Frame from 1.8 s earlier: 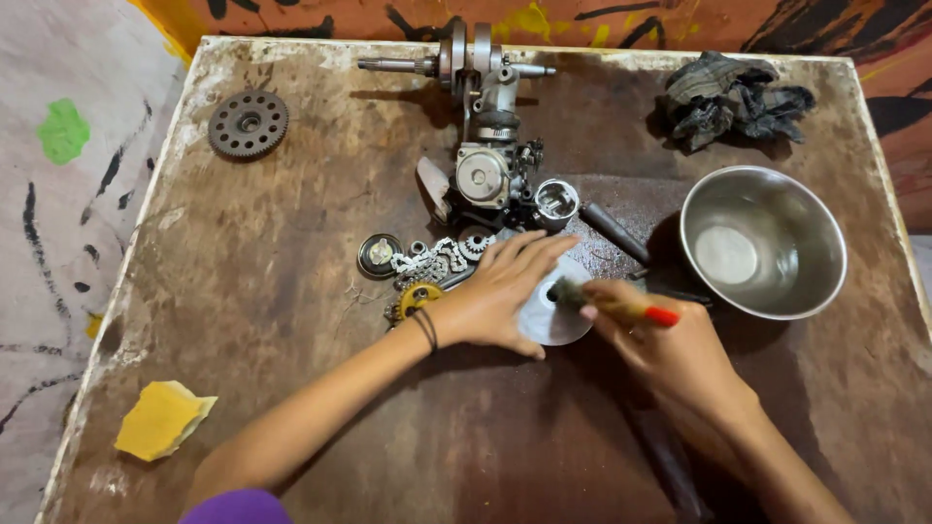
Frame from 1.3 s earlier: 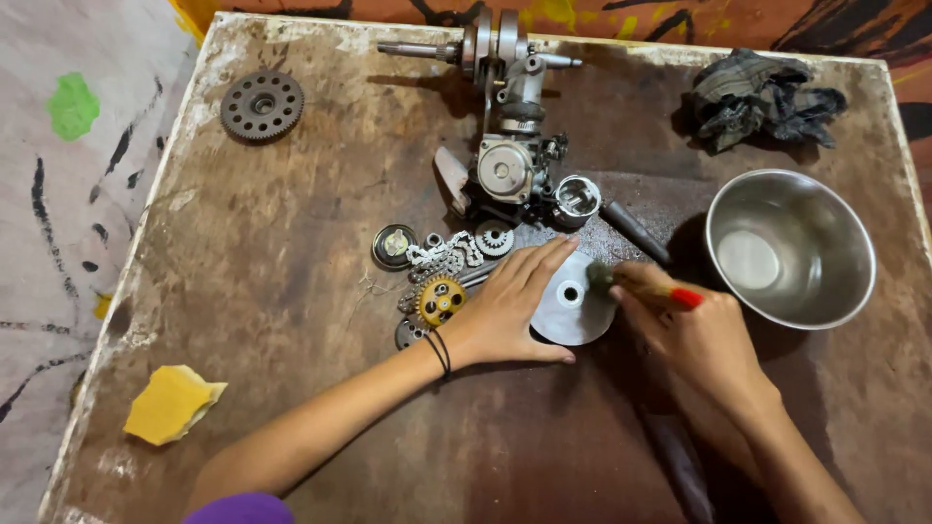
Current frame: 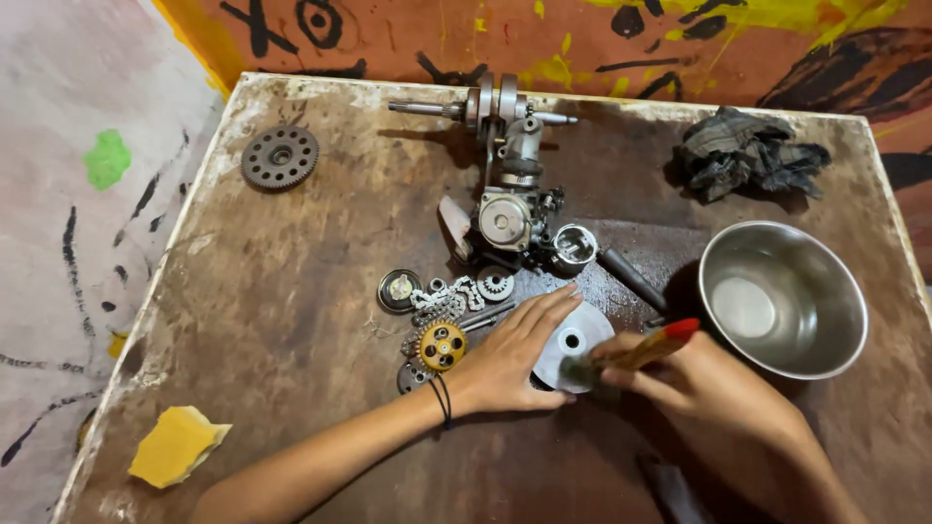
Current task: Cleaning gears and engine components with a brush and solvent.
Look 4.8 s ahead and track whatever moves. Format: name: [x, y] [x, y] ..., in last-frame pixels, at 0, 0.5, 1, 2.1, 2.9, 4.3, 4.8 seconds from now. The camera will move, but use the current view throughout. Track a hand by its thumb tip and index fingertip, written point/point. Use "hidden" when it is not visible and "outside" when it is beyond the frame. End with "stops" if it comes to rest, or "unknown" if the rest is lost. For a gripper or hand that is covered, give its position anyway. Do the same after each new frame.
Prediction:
red-tipped paintbrush: [633, 354] [641, 327] [644, 334] [642, 353] [640, 324] [638, 326] [632, 342]
right hand: [621, 349]/[604, 323] [615, 343]/[607, 323] [610, 370]/[597, 347] [622, 347]/[609, 329] [618, 345]/[601, 324] [604, 348]/[595, 325] [614, 332]/[609, 317]

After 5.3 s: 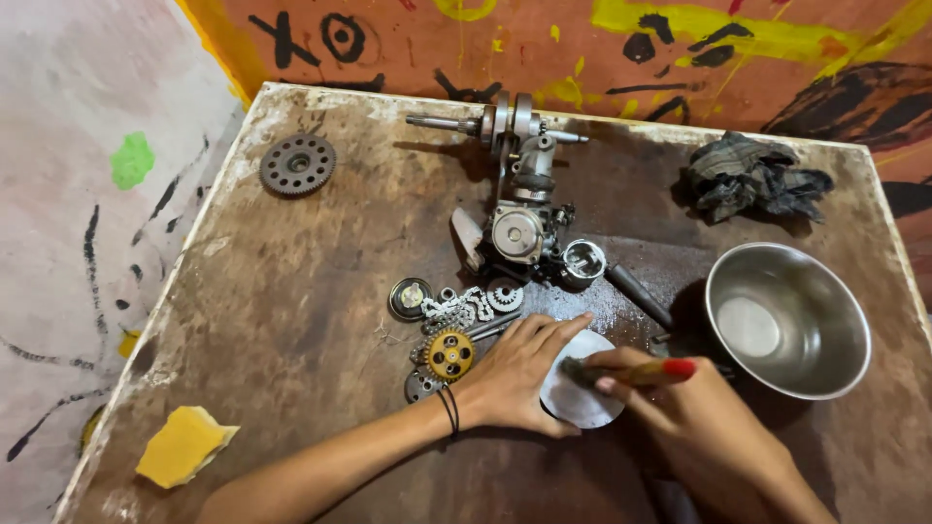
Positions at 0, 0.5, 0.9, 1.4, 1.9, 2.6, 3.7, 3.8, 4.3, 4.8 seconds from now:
red-tipped paintbrush: [631, 374] [624, 341] [603, 376] [629, 354] [672, 366] [664, 361] [645, 395] [653, 369] [654, 382] [660, 347]
right hand: [611, 366]/[596, 341] [589, 375]/[586, 355] [600, 363]/[593, 338] [597, 394]/[593, 368] [684, 388]/[668, 367] [665, 396]/[664, 391] [650, 412]/[633, 379] [652, 407]/[640, 387] [652, 396]/[645, 367] [665, 344]/[670, 335]

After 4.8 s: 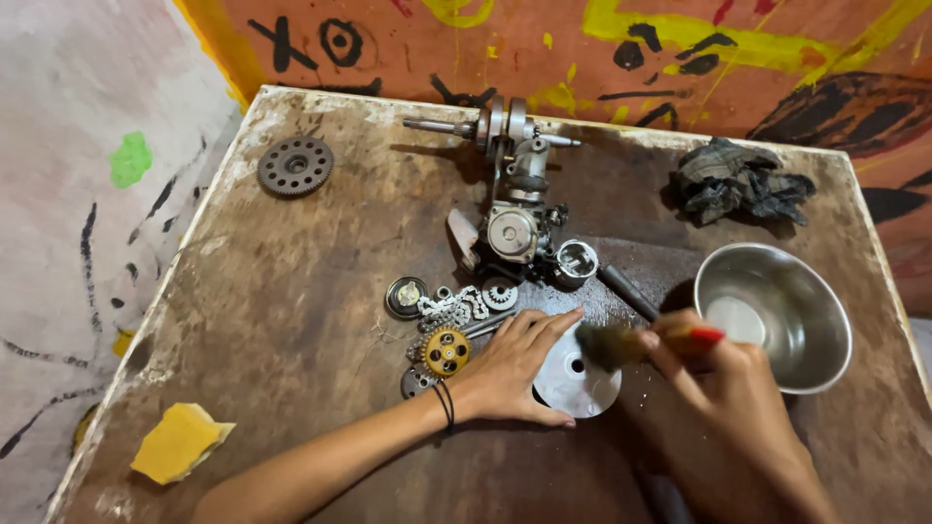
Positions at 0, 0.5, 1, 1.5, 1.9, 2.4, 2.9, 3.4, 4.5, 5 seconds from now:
red-tipped paintbrush: [650, 342] [646, 349] [638, 376] [642, 350] [633, 365] [639, 349] [599, 366] [601, 401] [590, 399] [584, 409]
left hand: [568, 426]/[576, 309] [567, 426]/[579, 312] [562, 425]/[579, 310] [567, 426]/[580, 312] [566, 426]/[579, 313] [565, 425]/[580, 312] [568, 425]/[574, 305] [558, 354]/[561, 287] [542, 332]/[563, 289] [545, 334]/[567, 293]
right hand: [655, 338]/[659, 331] [644, 353]/[644, 352] [643, 360]/[644, 351] [635, 366]/[626, 362] [645, 358]/[643, 353] [639, 372]/[633, 352] [614, 379]/[609, 352] [617, 442]/[588, 408] [605, 464]/[586, 438] [604, 454]/[583, 428]

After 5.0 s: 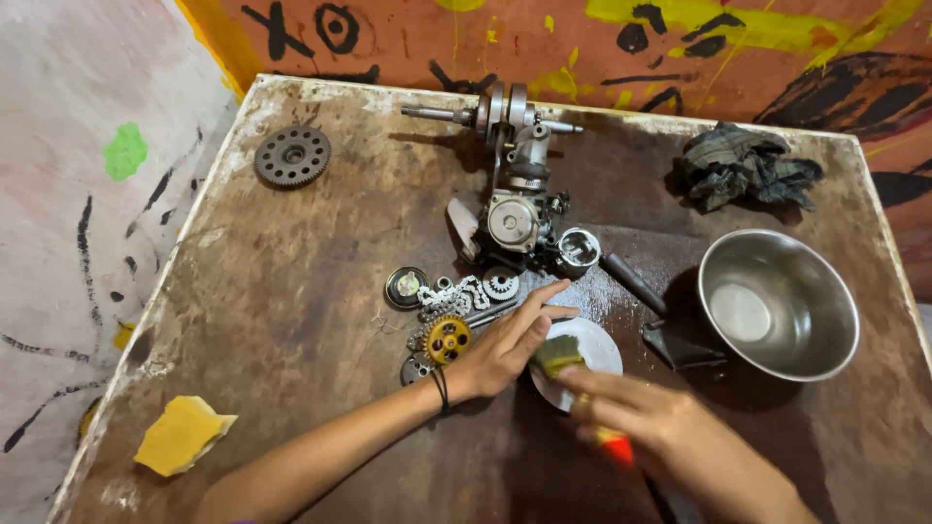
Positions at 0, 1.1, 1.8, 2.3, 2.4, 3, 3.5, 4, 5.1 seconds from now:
red-tipped paintbrush: [584, 396] [609, 385] [584, 421] [606, 364] [593, 398] [608, 427] [624, 409] [652, 357] [587, 381]
right hand: [604, 441]/[583, 415] [634, 496]/[609, 456] [647, 449]/[616, 406] [611, 428]/[593, 396] [612, 427]/[599, 398] [639, 464]/[628, 444] [668, 379]/[651, 368] [660, 377]/[642, 366] [592, 409]/[584, 380]

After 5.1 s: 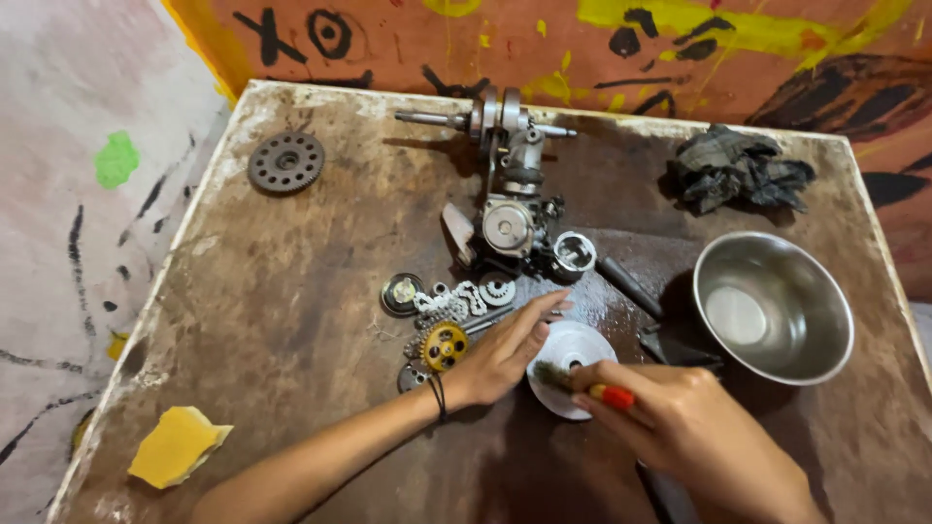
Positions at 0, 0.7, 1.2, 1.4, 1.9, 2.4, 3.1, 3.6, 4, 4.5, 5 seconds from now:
red-tipped paintbrush: [585, 386] [633, 379] [633, 355] [632, 362] [651, 334] [629, 365] [632, 363] [641, 352] [636, 368] [631, 336] [617, 329]
silver pulley disc with center hole: [572, 368] [570, 367] [569, 366] [571, 368] [570, 367] [569, 367] [574, 363] [573, 366] [571, 367] [573, 354] [571, 347]
left hand: [545, 328]/[564, 289] [544, 328]/[562, 289] [546, 328]/[564, 291] [545, 330]/[565, 292] [544, 329]/[563, 290] [548, 329]/[564, 292] [547, 329]/[564, 290] [548, 328]/[565, 290] [548, 330]/[565, 291] [563, 414]/[574, 300] [563, 403]/[574, 287]
right hand: [591, 415]/[582, 385] [646, 368]/[633, 362] [643, 391]/[632, 384] [643, 369]/[630, 365] [657, 346]/[647, 336] [638, 366]/[625, 359] [633, 388]/[614, 375] [653, 352]/[642, 346] [641, 360]/[628, 347] [617, 358]/[608, 337] [617, 346]/[593, 327]

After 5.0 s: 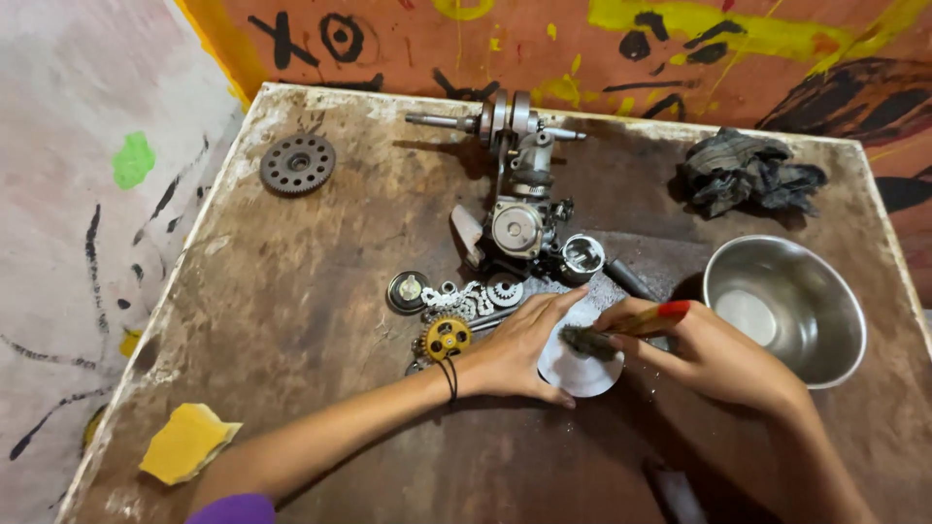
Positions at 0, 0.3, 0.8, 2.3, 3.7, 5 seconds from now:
red-tipped paintbrush: [626, 329] [631, 342] [657, 354] [785, 265] [655, 329] [606, 370]
left hand: [571, 403]/[583, 286] [569, 405]/[581, 284] [569, 403]/[580, 287] [622, 330]/[658, 309] [565, 403]/[569, 283] [553, 324]/[562, 273]
right hand: [626, 346]/[603, 326] [613, 348]/[604, 333] [644, 364]/[618, 347] [793, 317]/[768, 287] [637, 354]/[626, 342] [600, 376]/[592, 360]

